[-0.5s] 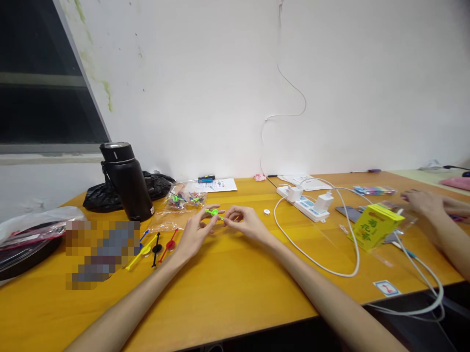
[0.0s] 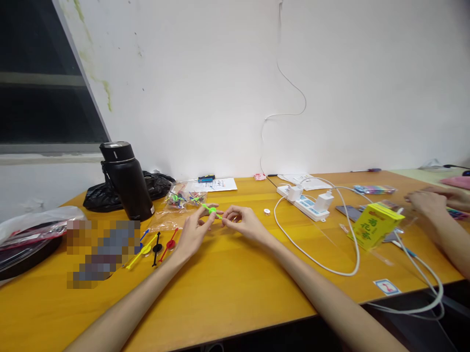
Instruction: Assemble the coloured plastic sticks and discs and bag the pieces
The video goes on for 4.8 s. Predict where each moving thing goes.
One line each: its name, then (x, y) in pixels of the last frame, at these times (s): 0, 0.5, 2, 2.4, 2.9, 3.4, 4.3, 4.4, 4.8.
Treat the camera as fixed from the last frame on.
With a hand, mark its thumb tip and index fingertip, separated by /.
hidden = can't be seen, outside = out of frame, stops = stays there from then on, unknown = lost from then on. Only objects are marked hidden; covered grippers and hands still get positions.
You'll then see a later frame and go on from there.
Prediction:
green plastic disc: (212, 210) (214, 210) hidden (146, 262) hidden hidden (147, 259) stops
green plastic stick: (211, 210) (213, 210) hidden (149, 258) (149, 253) (146, 257) (142, 267) stops
white plastic disc: (267, 210) (267, 210) (267, 210) (267, 210) (267, 210) (267, 210) (236, 213) (227, 218) (222, 222)
right hand: (221, 220)/(223, 221) (220, 224)/(222, 225) (221, 231)/(221, 232) (221, 231)/(221, 233) (223, 230)/(223, 232) (223, 229)/(223, 231) (236, 216)/(233, 211) (228, 221)/(226, 215) (222, 227)/(222, 219)

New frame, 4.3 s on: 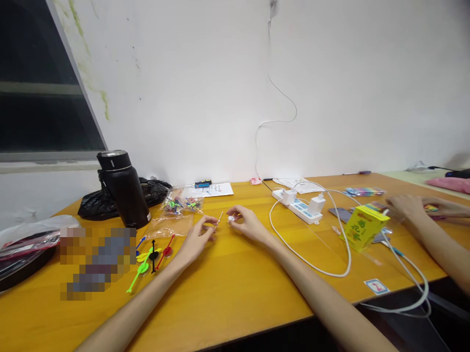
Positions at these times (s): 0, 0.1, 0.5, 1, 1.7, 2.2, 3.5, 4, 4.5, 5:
white plastic disc: (231, 218) (223, 223) (217, 227) (210, 222) stops
white plastic stick: (220, 218) (219, 219) (218, 221) (217, 224) (224, 221) (227, 211) (227, 212) stops
left hand: (217, 226)/(218, 223) (219, 227)/(219, 223) (221, 229)/(217, 224) (214, 223)/(211, 219) (213, 221)/(209, 217) (214, 221)/(209, 217) (215, 220)/(213, 214) stops
right hand: (232, 220)/(229, 216) (223, 225)/(221, 220) (218, 232)/(217, 224) (230, 225)/(219, 218) (231, 220)/(231, 220) (234, 216)/(234, 217) (227, 216)/(228, 213) (226, 218)/(226, 213) stops

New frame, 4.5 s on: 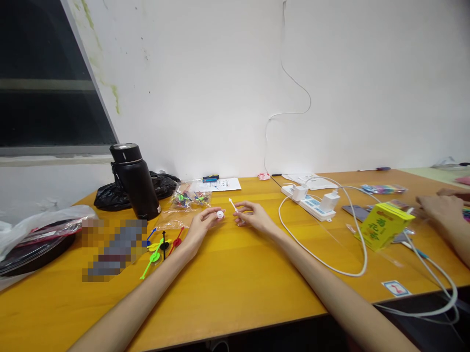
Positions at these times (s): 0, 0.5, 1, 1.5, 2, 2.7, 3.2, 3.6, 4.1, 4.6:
white plastic stick: (234, 206) (233, 206) (223, 212) (222, 213) (223, 214) (217, 213) (217, 214) (216, 214) (222, 214) (218, 213)
right hand: (234, 213)/(234, 207) (234, 214)/(233, 207) (228, 219)/(226, 215) (227, 219)/(227, 218) (226, 220)/(230, 219) (225, 224)/(225, 226) (225, 225)/(224, 227) (224, 227)/(223, 228) (222, 228)/(222, 231) (228, 219)/(229, 221)

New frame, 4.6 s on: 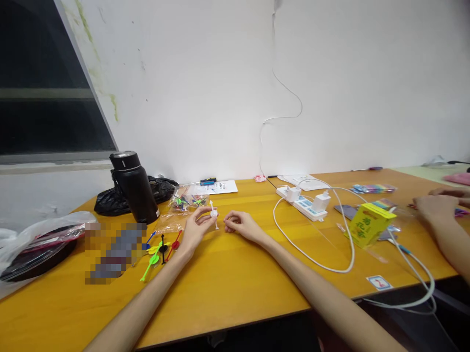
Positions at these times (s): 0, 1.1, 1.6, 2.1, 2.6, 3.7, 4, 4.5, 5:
white plastic disc: (214, 214) (174, 247) (185, 254) (185, 251) (181, 249) (181, 251) (181, 251) (181, 251) hidden
white plastic stick: (214, 215) (174, 248) (185, 256) (188, 246) (183, 245) (176, 259) (176, 259) (176, 259) hidden
clear plastic bag: (173, 222) (173, 222) (173, 222) (173, 222) (173, 222) (173, 222) (173, 222) (173, 222) (199, 218)
left hand: (217, 216)/(213, 211) (179, 247)/(176, 244) (191, 254)/(188, 247) (189, 250)/(189, 241) (186, 247)/(181, 250) (211, 216)/(210, 221) (204, 225)/(203, 228) (199, 226)/(193, 227) (214, 224)/(214, 226)
right hand: (224, 221)/(225, 222) (226, 222)/(226, 223) (226, 223)/(225, 224) (227, 224)/(225, 224) (228, 224)/(226, 224) (233, 217)/(231, 217) (235, 215)/(231, 216) (234, 216)/(230, 216) (227, 217)/(220, 207)

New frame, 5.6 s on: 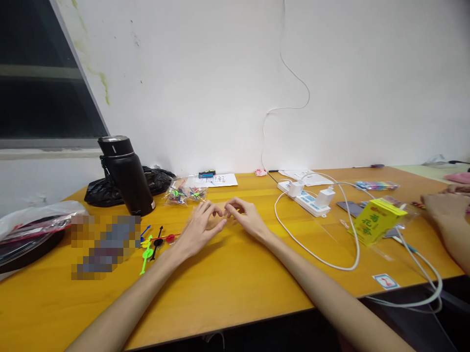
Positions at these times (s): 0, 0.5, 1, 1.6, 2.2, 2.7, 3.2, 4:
white plastic disc: hidden hidden hidden hidden hidden (176, 245) (196, 240) (207, 189)
white plastic stick: hidden hidden hidden hidden hidden (179, 243) (195, 242) (204, 194)
clear plastic bag: (217, 215) (220, 215) (217, 211) (219, 207) (215, 206) (196, 195) (193, 190) (197, 184)
left hand: (226, 221)/(224, 219) (222, 227)/(223, 204) (213, 225)/(214, 193) (212, 222)/(214, 194) (210, 217)/(208, 192) (199, 204)/(193, 181) (199, 206)/(193, 181) (204, 207)/(194, 183)
right hand: (228, 207)/(226, 211) (233, 210)/(231, 205) (235, 210)/(233, 203) (235, 204)/(238, 196) (244, 194)/(241, 194) (197, 236)/(196, 236) (212, 229)/(211, 230) (223, 177)/(223, 181)

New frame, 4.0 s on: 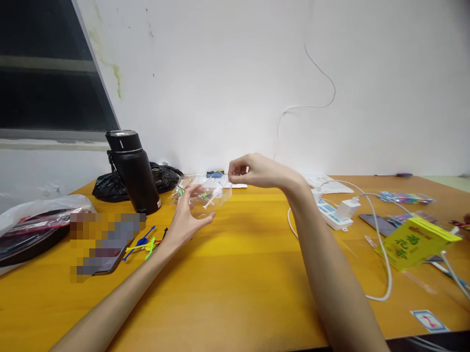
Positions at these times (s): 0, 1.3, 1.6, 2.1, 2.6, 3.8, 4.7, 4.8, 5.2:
white plastic stick: (213, 198) (186, 200) (197, 206) (197, 206) (199, 206) (182, 196) (185, 198) (188, 199) (196, 206)
clear plastic bag: (210, 194) (196, 185) (211, 197) (210, 197) (211, 200) (191, 180) (196, 185) (198, 185) (208, 195)
red stick with disc: hidden (191, 223) (223, 182) (241, 168) (211, 203) (183, 200) (187, 204) (190, 204) (198, 211)
yellow stick with disc: (145, 247) (145, 247) (145, 247) (145, 247) (145, 247) (145, 247) (206, 197) (216, 190) (239, 160)
left hand: (212, 212)/(203, 186) (201, 201)/(186, 179) (212, 210)/(202, 182) (210, 211)/(200, 184) (214, 213)/(203, 185) (196, 198)/(180, 175) (201, 200)/(185, 178) (203, 201)/(188, 179) (210, 210)/(200, 183)
right hand: (236, 181)/(235, 186) (205, 219)/(203, 223) (234, 177)/(234, 181) (256, 161)/(258, 167) (221, 193)/(220, 195) unknown

